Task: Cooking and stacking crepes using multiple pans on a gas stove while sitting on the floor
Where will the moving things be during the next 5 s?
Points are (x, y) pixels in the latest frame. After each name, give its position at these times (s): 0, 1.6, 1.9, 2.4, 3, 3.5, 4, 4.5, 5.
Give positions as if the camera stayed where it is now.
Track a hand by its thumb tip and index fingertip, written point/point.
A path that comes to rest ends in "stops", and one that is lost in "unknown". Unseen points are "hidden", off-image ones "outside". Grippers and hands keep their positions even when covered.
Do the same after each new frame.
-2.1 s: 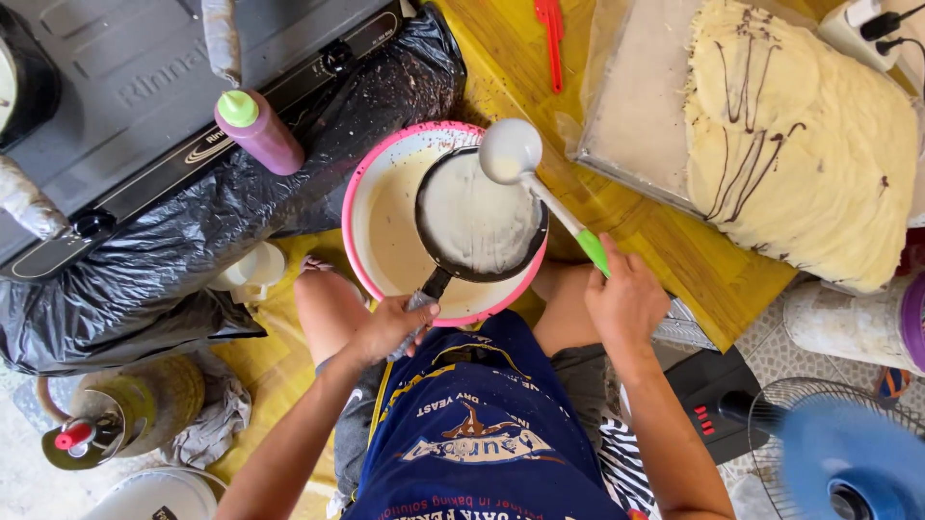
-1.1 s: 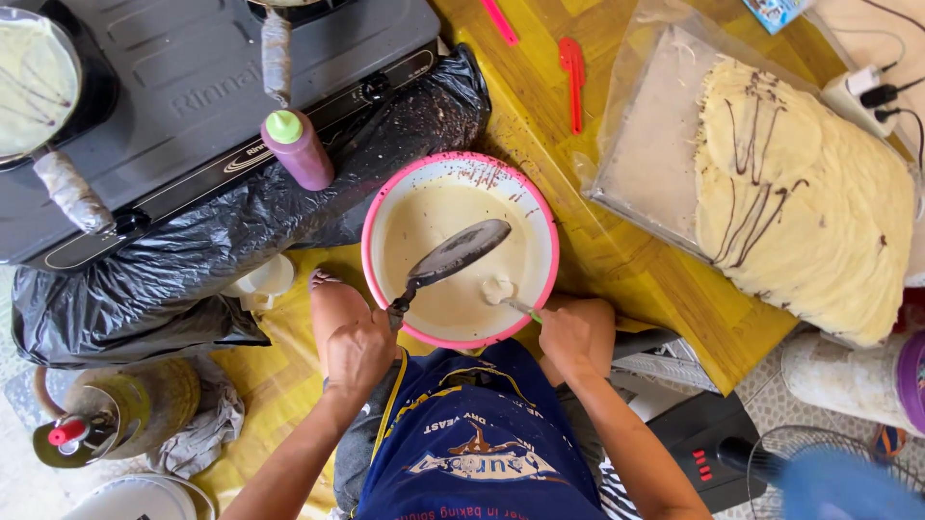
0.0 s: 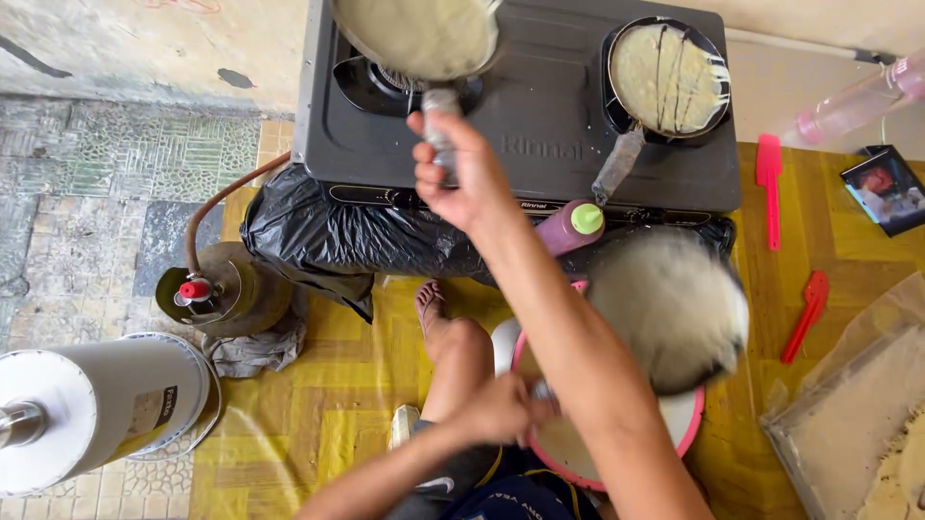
black frying pan with wrapped handle: (668, 311) hidden hidden (504, 143) stops
black frying pan with wrapped handle: (416, 26) outside (921, 403) (420, 267) (576, 374) (655, 449) (546, 314) (421, 299) (587, 356)
metal ladle with green handle: hidden outside outside outside outside outside outside (665, 474) (637, 439)
squeeze bottle with green cap: (569, 228) (569, 228) (569, 228) (569, 228) (666, 469) outside (724, 375) (582, 249) (582, 249)
thin crepe with chocolate stripes: (416, 26) hidden outside stops
left hand: (561, 410)/(543, 427) (348, 319)/(366, 348) (571, 427)/(581, 400) (417, 442)/(412, 412) (515, 460)/(493, 470) (581, 511)/(556, 510) (495, 448)/(481, 449) (413, 468)/(406, 461) (521, 429)/(483, 422)
right hand: (436, 118)/(416, 121) outside (833, 497)/(836, 495) (570, 291)/(622, 270) (623, 475)/(647, 422) (693, 514)/(731, 497) (670, 365)/(736, 340) (551, 299)/(585, 267) (674, 476)/(672, 471)

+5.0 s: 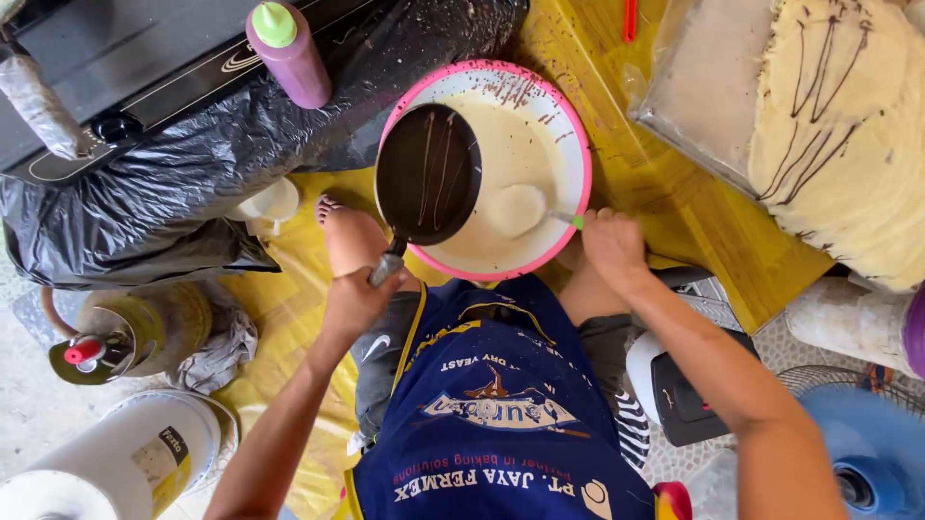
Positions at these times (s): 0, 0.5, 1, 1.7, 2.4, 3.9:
black frying pan with wrapped handle: (428, 173) (456, 158) (429, 133) (511, 137) (524, 182) (432, 162)
metal ladle with green handle: (552, 215) (560, 205) (543, 141) (546, 178) (579, 174) (531, 192)
left hand: (405, 280)/(376, 295) (412, 239)/(393, 257) (403, 217)/(398, 246) (477, 214)/(474, 244) (472, 280)/(460, 292) (406, 279)/(409, 297)
right hand: (596, 226)/(595, 222) (633, 256)/(630, 226) (620, 217)/(614, 180) (618, 246)/(612, 213) (628, 261)/(640, 228) (550, 224)/(549, 205)

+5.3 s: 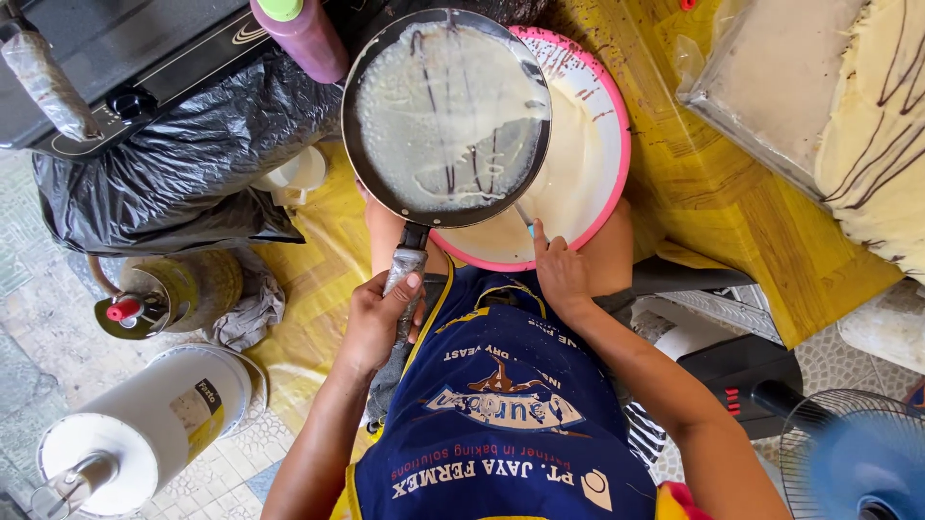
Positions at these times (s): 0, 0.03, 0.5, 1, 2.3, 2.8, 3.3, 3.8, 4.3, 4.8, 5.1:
black frying pan with wrapped handle: (445, 118) (445, 118) (454, 123) (467, 130) (473, 133) (475, 132) (475, 132) (475, 127) (466, 126) (457, 125) (457, 126)
metal ladle with green handle: (525, 218) (524, 218) (516, 210) hidden hidden hidden (518, 257) (529, 231) (525, 233) stops
left hand: (415, 273)/(418, 293) (414, 274)/(417, 294) (418, 275)/(420, 295) (427, 279)/(427, 299) (433, 287)/(430, 306) (435, 289)/(432, 306) (435, 286)/(432, 304) (437, 286)/(432, 305) (428, 283)/(426, 301) stops
right hand: (555, 251)/(537, 220) (554, 250)/(536, 218) (527, 234)/(520, 202) (547, 189)/(545, 176) (563, 232)/(566, 196) (506, 226)/(504, 223) (549, 287)/(530, 257) (549, 254)/(529, 222) (522, 209)/(521, 213) (544, 231)/(544, 198) (541, 274)/(536, 239)

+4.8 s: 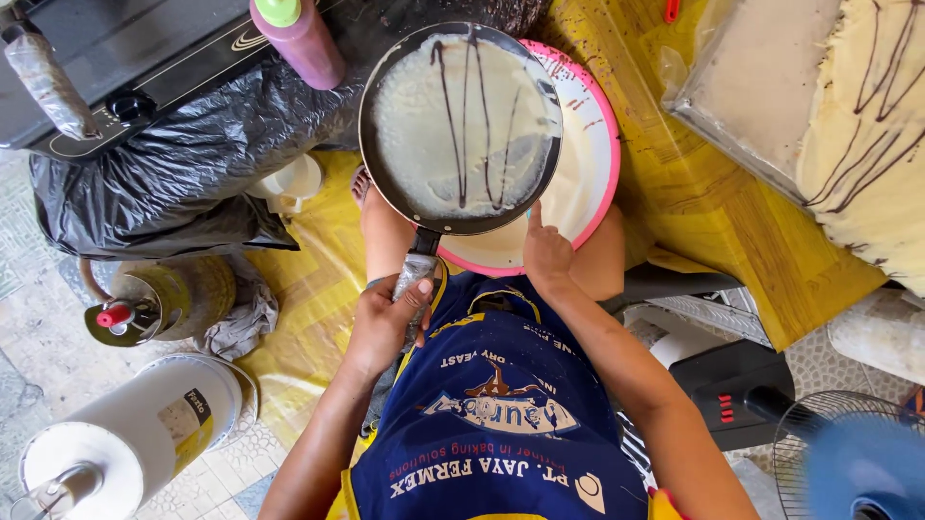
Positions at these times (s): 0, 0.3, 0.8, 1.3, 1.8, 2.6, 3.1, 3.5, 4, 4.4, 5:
black frying pan with wrapped handle: (460, 129) (459, 129) (454, 132) (461, 135) (459, 140) (451, 137) (442, 133) (445, 140) (437, 129) stops
metal ladle with green handle: (519, 238) (517, 240) (558, 212) (560, 188) (562, 165) (516, 250) (590, 173) (545, 200) (491, 234) (536, 251) (550, 203)
right hand: (542, 235)/(541, 202) (539, 277)/(533, 242) (588, 253)/(574, 221) (557, 225)/(546, 192) (589, 214)/(579, 182) (527, 269)/(529, 259) (581, 233)/(601, 206) (534, 205)/(554, 194) (505, 263)/(502, 226) (566, 276)/(571, 240) (530, 217)/(529, 209)

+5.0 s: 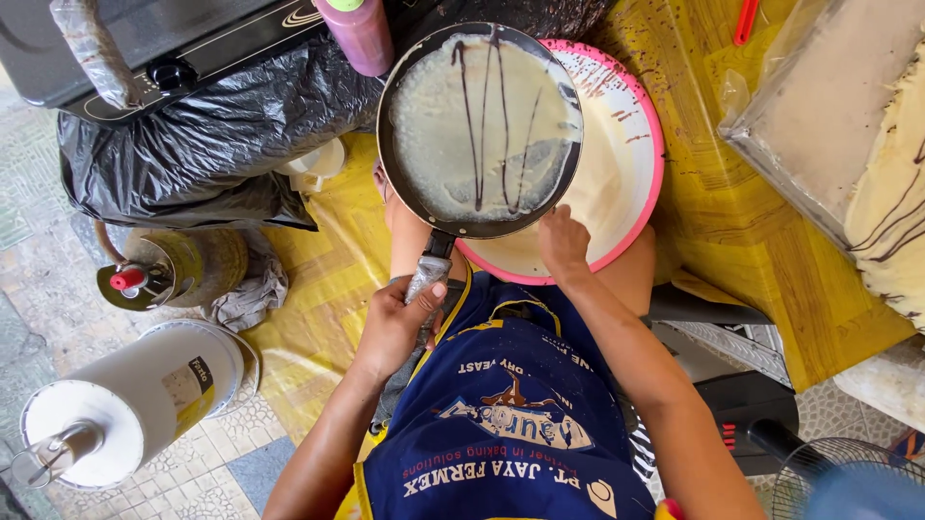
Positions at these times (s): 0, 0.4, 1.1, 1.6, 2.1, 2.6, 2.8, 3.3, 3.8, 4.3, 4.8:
black frying pan with wrapped handle: (480, 130) (485, 135) (489, 139) (485, 140) (484, 145) (493, 141) (498, 147) (490, 144) (479, 148) (473, 147) (495, 149)
metal ladle with green handle: (575, 211) (587, 180) (535, 265) (573, 222) (589, 220) (606, 217) (590, 256) (549, 262) (594, 247) (596, 256) (599, 261)
right hand: (553, 223)/(553, 215) (580, 237)/(594, 204) (555, 303)/(551, 269) (596, 266)/(588, 230) (581, 212)/(577, 182) (612, 270)/(619, 237) (597, 282)/(609, 252) (558, 274)/(559, 266) (598, 283)/(609, 272) (607, 272)/(596, 263) (598, 278)/(599, 254)

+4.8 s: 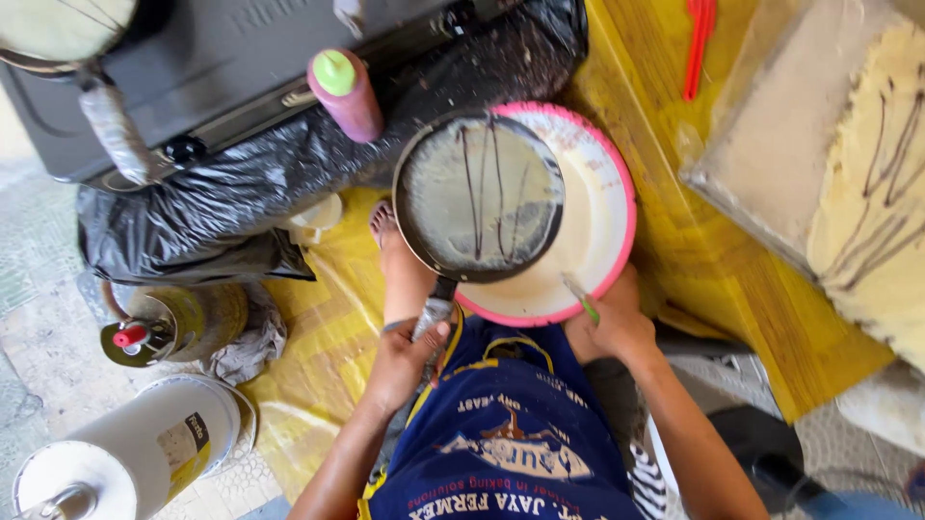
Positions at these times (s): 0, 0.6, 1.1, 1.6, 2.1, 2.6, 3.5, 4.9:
black frying pan with wrapped handle: (478, 195) (481, 144) outside outside stops
black frying pan with wrapped handle: (348, 14) outside outside (892, 129) outside (396, 36) (485, 214) (209, 194)
metal ladle with green handle: (581, 298) (589, 306) (596, 313) (596, 313) (596, 313) (596, 313) (596, 313) hidden
squeeze bottle with green cap: (344, 94) (344, 94) (344, 94) (344, 94) (344, 94) (436, 166) (579, 278) (336, 78)
thin crepe with chocolate stripes: hidden outside outside (924, 121) outside outside stops
left hand: (442, 326)/(438, 348) (448, 252)/(448, 266) (378, 1)/(393, 32) (326, 68)/(392, 98) (460, 261)/(477, 279) (511, 294)/(492, 265) (462, 338)/(449, 361) (329, 385)/(345, 370)
right hand: (583, 312)/(583, 288) outside (644, 145)/(611, 108) (793, 302)/(788, 266) (865, 289)/outside (506, 250)/(460, 254) (560, 290)/(570, 230) (371, 132)/(391, 55)

